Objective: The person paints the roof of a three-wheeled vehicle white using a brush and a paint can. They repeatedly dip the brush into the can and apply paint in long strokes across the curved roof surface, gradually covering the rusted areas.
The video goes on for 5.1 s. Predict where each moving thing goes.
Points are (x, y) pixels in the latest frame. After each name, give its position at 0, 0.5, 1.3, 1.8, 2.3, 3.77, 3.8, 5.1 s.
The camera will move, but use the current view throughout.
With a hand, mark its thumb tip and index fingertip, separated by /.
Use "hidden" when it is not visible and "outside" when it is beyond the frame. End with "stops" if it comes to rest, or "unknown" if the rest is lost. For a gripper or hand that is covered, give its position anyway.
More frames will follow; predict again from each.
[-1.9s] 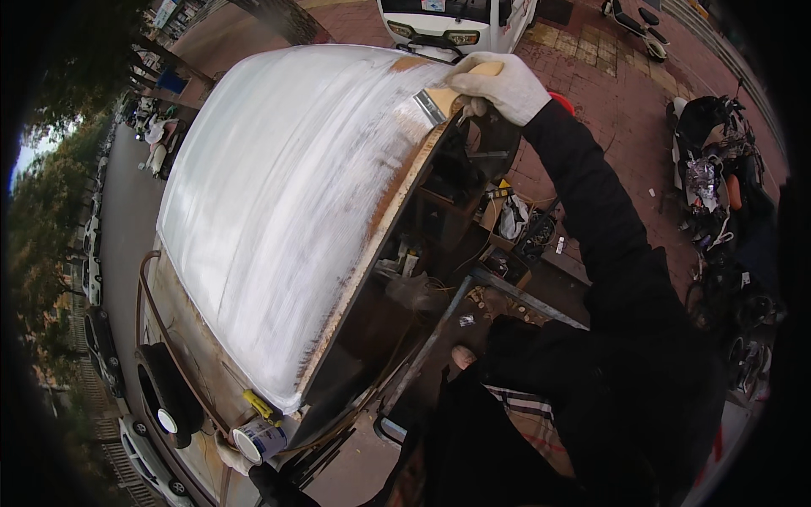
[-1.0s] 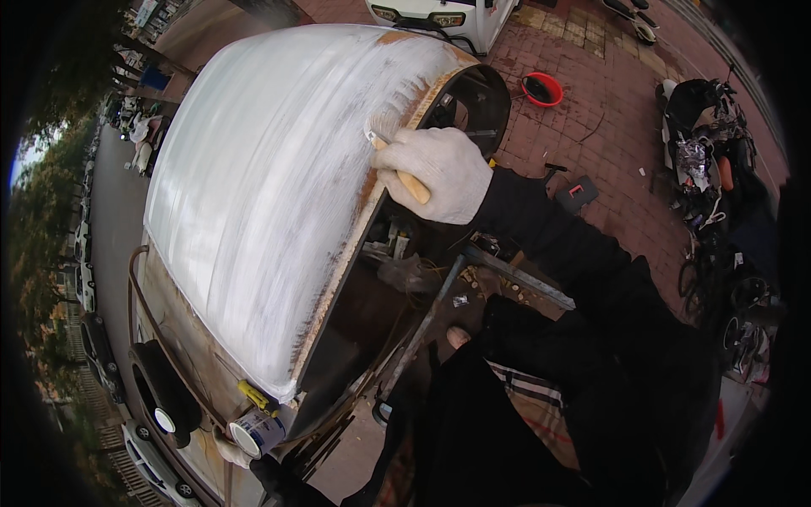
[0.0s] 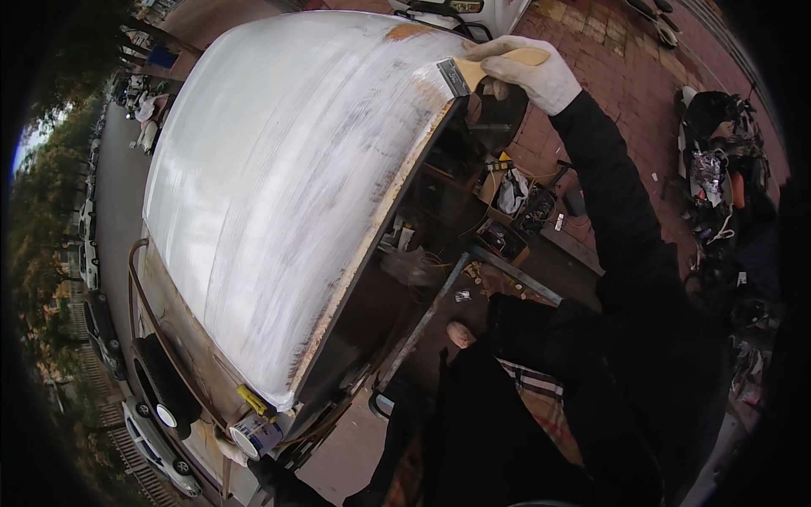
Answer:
wooden-handled paintbrush: (475, 71) (479, 68) (279, 414) (243, 446) (241, 420) (282, 396) (284, 387) (449, 119)
left hand: (216, 427)/(213, 421) (223, 429)/(215, 423) (236, 415)/(216, 409) (240, 415)/(220, 409) (242, 412)/(221, 410) (236, 419)/(220, 412) (235, 420)/(219, 412) (222, 415)/(217, 406)
right hand: (487, 61)/(469, 54) (471, 75)/(473, 64) (280, 420)/(278, 413) (227, 454)/(231, 431) (235, 425)/(247, 415) (257, 404)/(256, 368) (261, 397)/(260, 360) (432, 125)/(440, 116)

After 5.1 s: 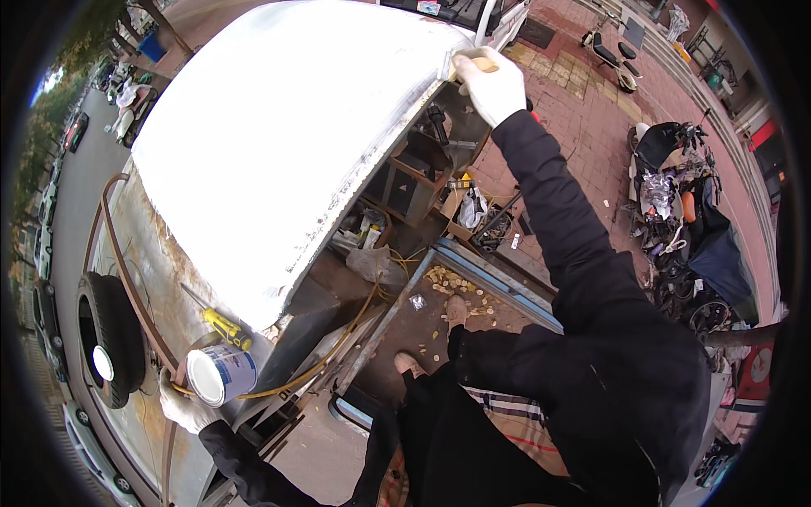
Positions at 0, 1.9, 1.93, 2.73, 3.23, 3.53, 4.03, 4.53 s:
wooden-handled paintbrush: (465, 63) (469, 37) (465, 38) (496, 47) (496, 48) (491, 45) (490, 36) (486, 30)
left hand: (170, 378)/(165, 368) (158, 393)/(161, 393) (160, 392)/(161, 391) (167, 395)/(155, 395) stops
right hand: (456, 62)/(457, 64) (464, 26)/(464, 30) (462, 25)/(461, 30) (496, 33)/(496, 43) (495, 35)/(492, 45) (496, 31)/(491, 42) (492, 21)/(487, 37) (497, 16)/(491, 24)

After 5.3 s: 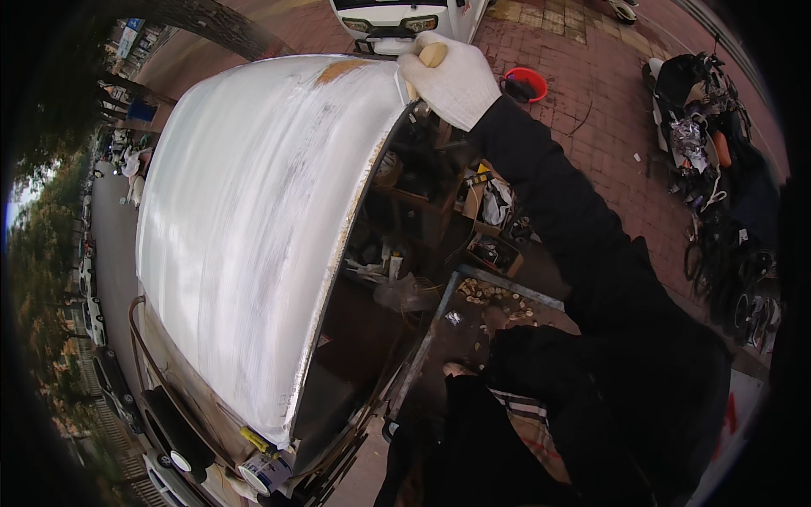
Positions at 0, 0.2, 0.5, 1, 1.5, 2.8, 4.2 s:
wooden-handled paintbrush: (416, 74) (365, 126) (424, 56) (305, 221) (385, 97) (429, 48) (297, 270)
right hand: (406, 59)/(416, 59) (348, 116)/(361, 116) (423, 39)/(420, 42) (298, 236)/(326, 215) (365, 81)/(397, 86) (411, 32)/(430, 34) (270, 284)/(290, 250)

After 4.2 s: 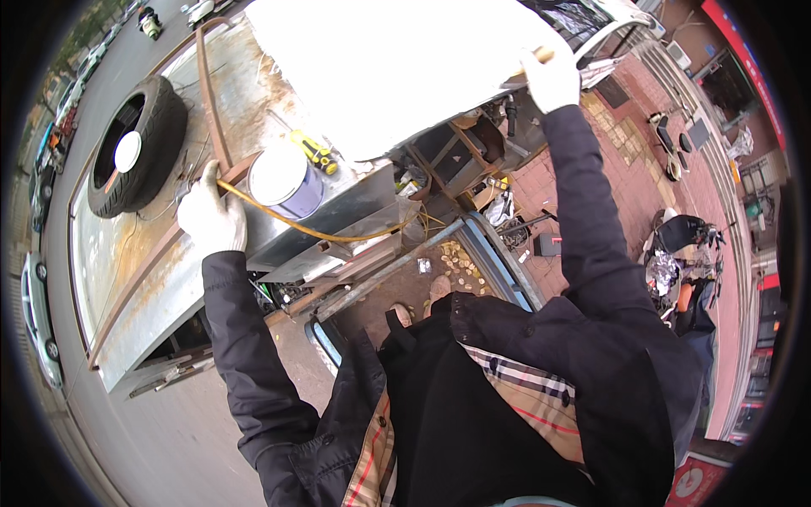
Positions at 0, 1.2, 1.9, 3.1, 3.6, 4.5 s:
wooden-handled paintbrush: (532, 61) (501, 84) (540, 79) (468, 35) (463, 42) (516, 33)
left hand: (225, 192)/(216, 162) (226, 192)/(218, 162) (221, 200)/(214, 165) (224, 204)/(214, 170) (222, 199)/(203, 175) (173, 206)/(179, 203)
right hand: (519, 51)/(528, 54) (511, 67)/(502, 76) (531, 78)/(527, 69) (455, 38)/(463, 42) (458, 29)/(458, 36) (514, 32)/(522, 36)

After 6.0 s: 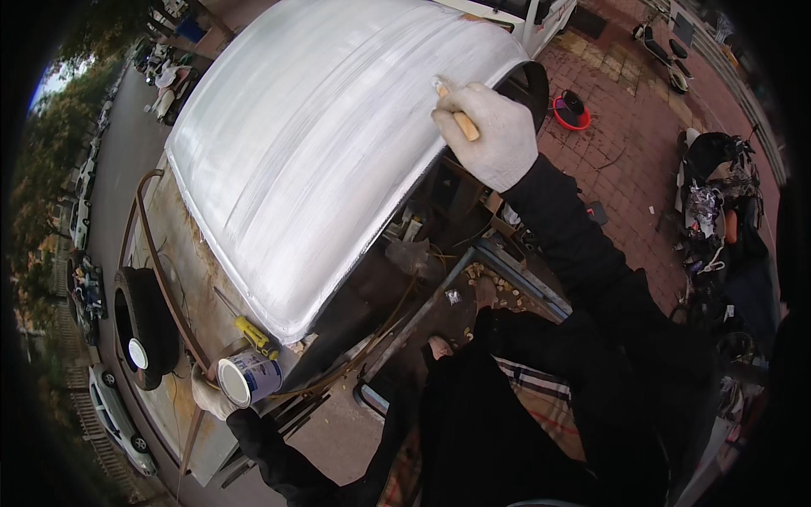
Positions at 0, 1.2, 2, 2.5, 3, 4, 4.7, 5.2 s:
wooden-handled paintbrush: (454, 108) (491, 34) (286, 311) (347, 183) (501, 9) (564, 47) (437, 84) (249, 239)
left hand: (197, 369)/(196, 361) (191, 372)/(199, 369) (220, 358)/(201, 354) (220, 364)/(199, 360) (192, 382)/(195, 375) (200, 380)/(188, 375) (219, 372)/(208, 363) (227, 364)/(204, 350)
right hand: (439, 115)/(448, 112) (500, 17)/(492, 20) (286, 320)/(285, 311) (339, 174)/(342, 174) outside (569, 38)/(566, 40) (413, 84)/(425, 81) (239, 254)/(249, 236)

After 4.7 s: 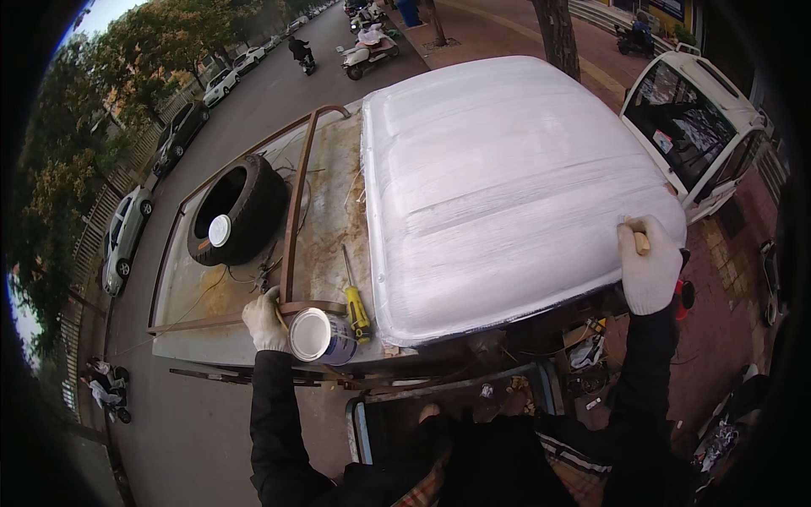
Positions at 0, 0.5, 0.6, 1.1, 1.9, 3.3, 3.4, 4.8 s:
wooden-handled paintbrush: (637, 237) (442, 245) (414, 249) (512, 205) (470, 164) (636, 119) (630, 120) (621, 417)
left hand: (277, 304)/(274, 290) (297, 307)/(289, 281) (298, 307)/(290, 280) (297, 308)/(290, 282) (299, 314)/(290, 284) (298, 313)/(290, 286) (298, 313)/(290, 286) (380, 439)/(364, 411)
right hand: (624, 226)/(630, 228) (422, 249)/(439, 241) (414, 229)/(427, 229) (501, 182)/(518, 187) (467, 148)/(483, 155) (624, 101)/(640, 110) (625, 98)/(637, 108) (642, 444)/(637, 417)

